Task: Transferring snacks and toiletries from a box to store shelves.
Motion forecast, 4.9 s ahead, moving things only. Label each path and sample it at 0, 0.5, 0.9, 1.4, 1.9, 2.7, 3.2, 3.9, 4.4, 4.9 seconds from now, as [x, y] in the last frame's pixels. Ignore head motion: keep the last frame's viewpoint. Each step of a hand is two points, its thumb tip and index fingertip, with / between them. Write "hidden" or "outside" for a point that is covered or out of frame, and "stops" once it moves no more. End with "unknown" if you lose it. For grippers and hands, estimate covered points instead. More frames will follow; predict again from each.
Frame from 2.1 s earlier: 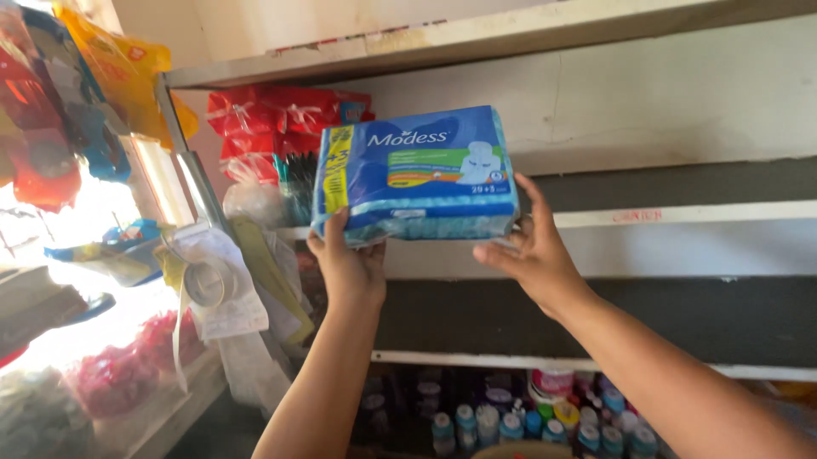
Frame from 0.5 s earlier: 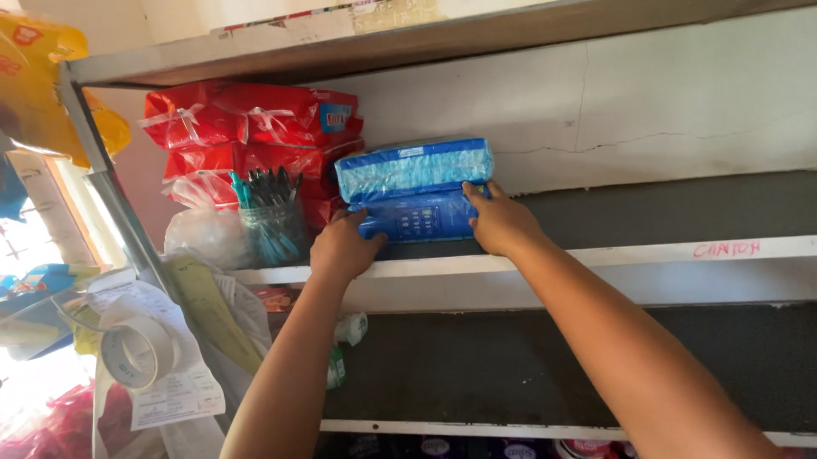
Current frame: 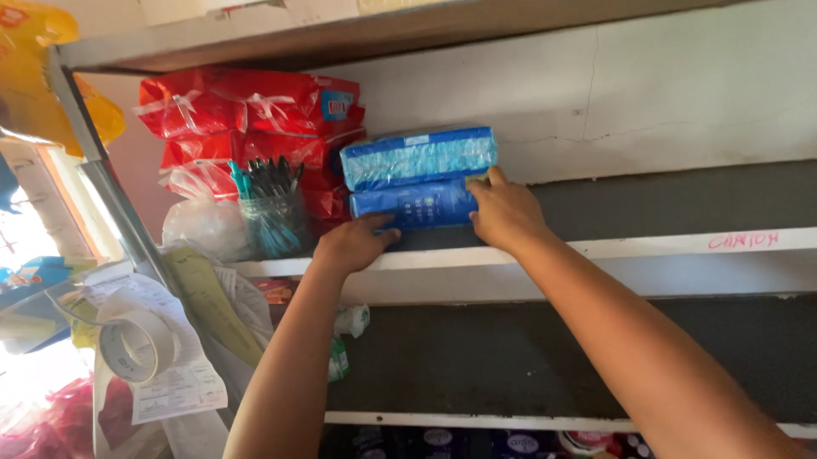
left hand: [396, 232]/[388, 212] [385, 230]/[383, 227] [411, 257]/[411, 249] [500, 419]/[496, 395] outside outside outside/[442, 453] outside/[446, 429] outside/[442, 434] [427, 447]/[424, 433]
right hand: [472, 219]/[469, 182] [472, 204]/[476, 203] [478, 252]/[478, 244] [558, 430]/[545, 406] outside outside outside outside/[476, 453] outside outside

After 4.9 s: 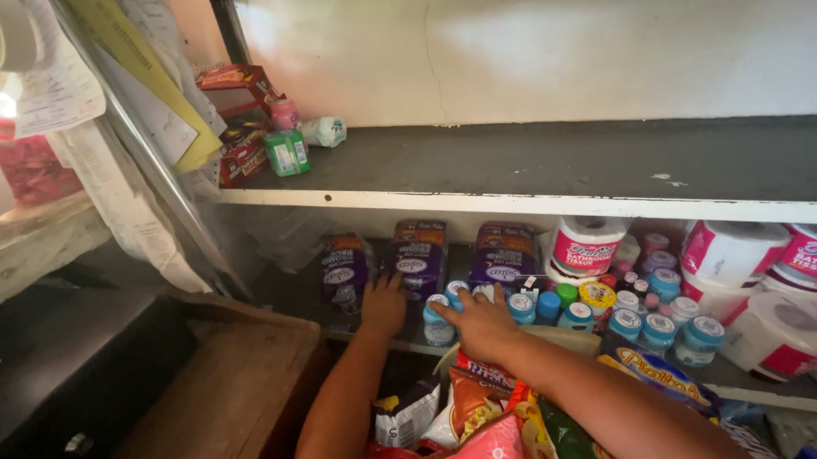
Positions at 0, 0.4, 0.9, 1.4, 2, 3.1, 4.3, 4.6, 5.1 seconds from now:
purple Sisters sanitary pad pack: [417, 258] [410, 275] [426, 307] [419, 312] [412, 302] [449, 257] [684, 114] outside outside
purple and clear Sisters pad pack: [345, 270] [345, 270] [345, 270] [349, 272] [347, 272] [336, 276] [456, 110] [450, 105] [450, 105]
left hand: [401, 298]/[401, 288] [392, 308]/[394, 297] [402, 306]/[407, 289] [383, 295]/[374, 284] [370, 308]/[373, 289] [351, 333]/[339, 321] [459, 178]/[452, 136] [523, 163]/outside outside
right hand: [466, 341]/[430, 304] [453, 342]/[434, 302] [439, 336]/[438, 272] [443, 345]/[429, 283] [441, 338]/[425, 285] [490, 343]/[475, 260] [706, 266]/[734, 164] [814, 273]/outside outside

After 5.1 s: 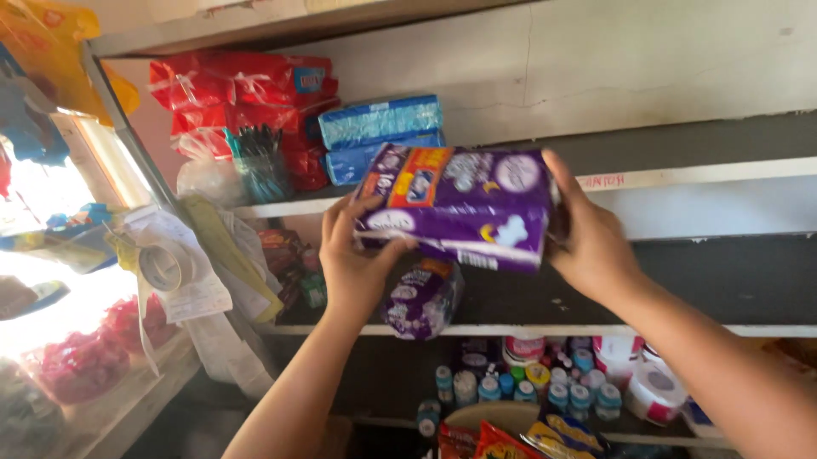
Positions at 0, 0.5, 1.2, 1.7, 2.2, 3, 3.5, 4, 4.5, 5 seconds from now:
purple Sisters sanitary pad pack: [456, 204] [370, 102] [355, 78] [362, 83] stops
left hand: [414, 244]/[379, 200] [335, 141]/[302, 107] [330, 131]/[319, 102] [352, 159]/[340, 114] [342, 158]/[347, 148] [425, 345]/[431, 331] [457, 430]/[453, 413] [473, 403]/[471, 384] [461, 368]/[459, 363] [458, 365]/[453, 349]
right hand: [539, 242]/[553, 153] [422, 132]/[449, 92] [407, 114]/[414, 74] [405, 147]/[406, 118] [396, 142]/[394, 137] [436, 342]/[441, 343] [497, 430]/[488, 410] [498, 411]/[497, 378] [498, 427]/[492, 382] [500, 421]/[491, 383]

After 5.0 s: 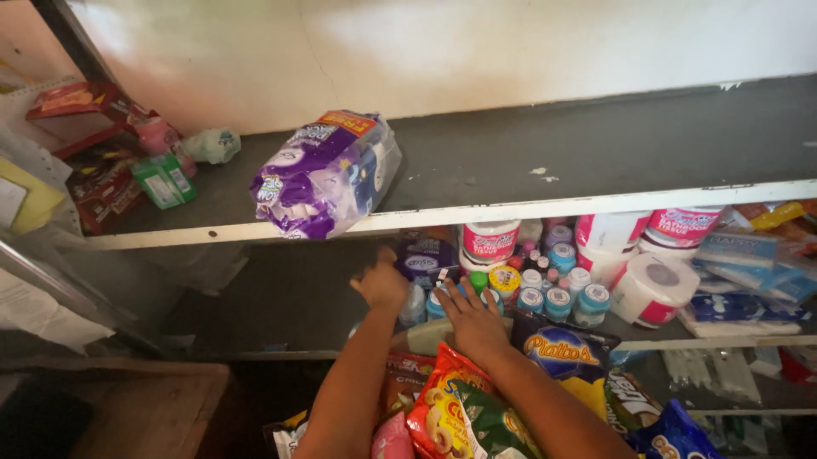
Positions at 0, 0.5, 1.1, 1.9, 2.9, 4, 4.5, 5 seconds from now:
purple and clear Sisters pad pack: [325, 175] [325, 175] [325, 175] [325, 175] [325, 175] [325, 175] [327, 150] [322, 95]
purple Sisters sanitary pad pack: [428, 255] [426, 264] [426, 290] hidden outside outside stops
left hand: [397, 274]/[390, 256] [386, 254]/[381, 252] [394, 305]/[383, 319] outside outside outside [321, 176]/[228, 114] [279, 154]/[177, 70]
right hand: [449, 333]/[437, 289] [450, 302]/[465, 269] [454, 349]/[480, 231] unknown

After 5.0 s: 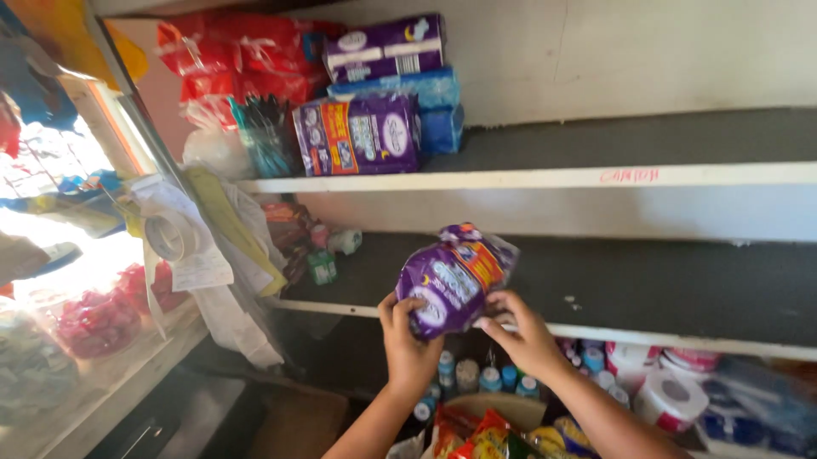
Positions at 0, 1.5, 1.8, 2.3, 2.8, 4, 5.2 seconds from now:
purple and clear Sisters pad pack: [454, 280] [450, 134] [460, 132] [464, 118] stops
toilet paper roll with pink label: [669, 403] [669, 403] [669, 403] [669, 403] [669, 403] [669, 403] [687, 393]
left hand: [444, 326]/[417, 300] [424, 146]/[418, 120] [431, 142]/[416, 123] [426, 194]/[400, 168] [526, 344]/[524, 317] outside/[699, 452] [681, 428]/[679, 404]
right hand: [479, 324]/[485, 305] [477, 173]/[471, 124] [481, 147]/[509, 93] [509, 208]/[533, 156] [549, 334]/[558, 298] outside/[707, 438] [702, 433]/[698, 399]

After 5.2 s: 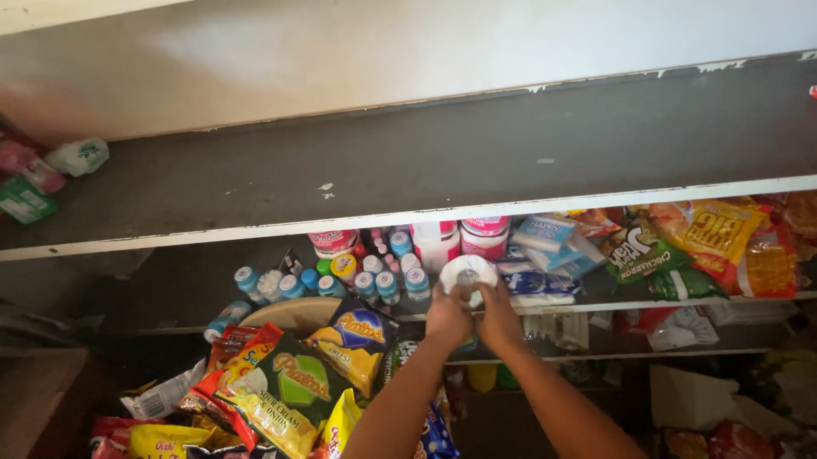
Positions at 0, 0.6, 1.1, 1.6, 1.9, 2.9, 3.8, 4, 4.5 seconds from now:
toilet paper roll with pink label: [468, 280] [477, 293] [380, 125] outside outside outside hidden hidden hidden
left hand: [465, 313]/[466, 292] [468, 327]/[430, 282] [394, 254]/[342, 153] outside outside [314, 17]/outside [437, 279]/[415, 224] [432, 258]/[405, 205] [424, 246]/[416, 188]
right hand: [478, 315]/[475, 285] [493, 330]/[498, 297] [440, 234]/[483, 137] outside outside outside [471, 269]/[499, 231] [475, 248]/[507, 203] [487, 231]/[508, 203]

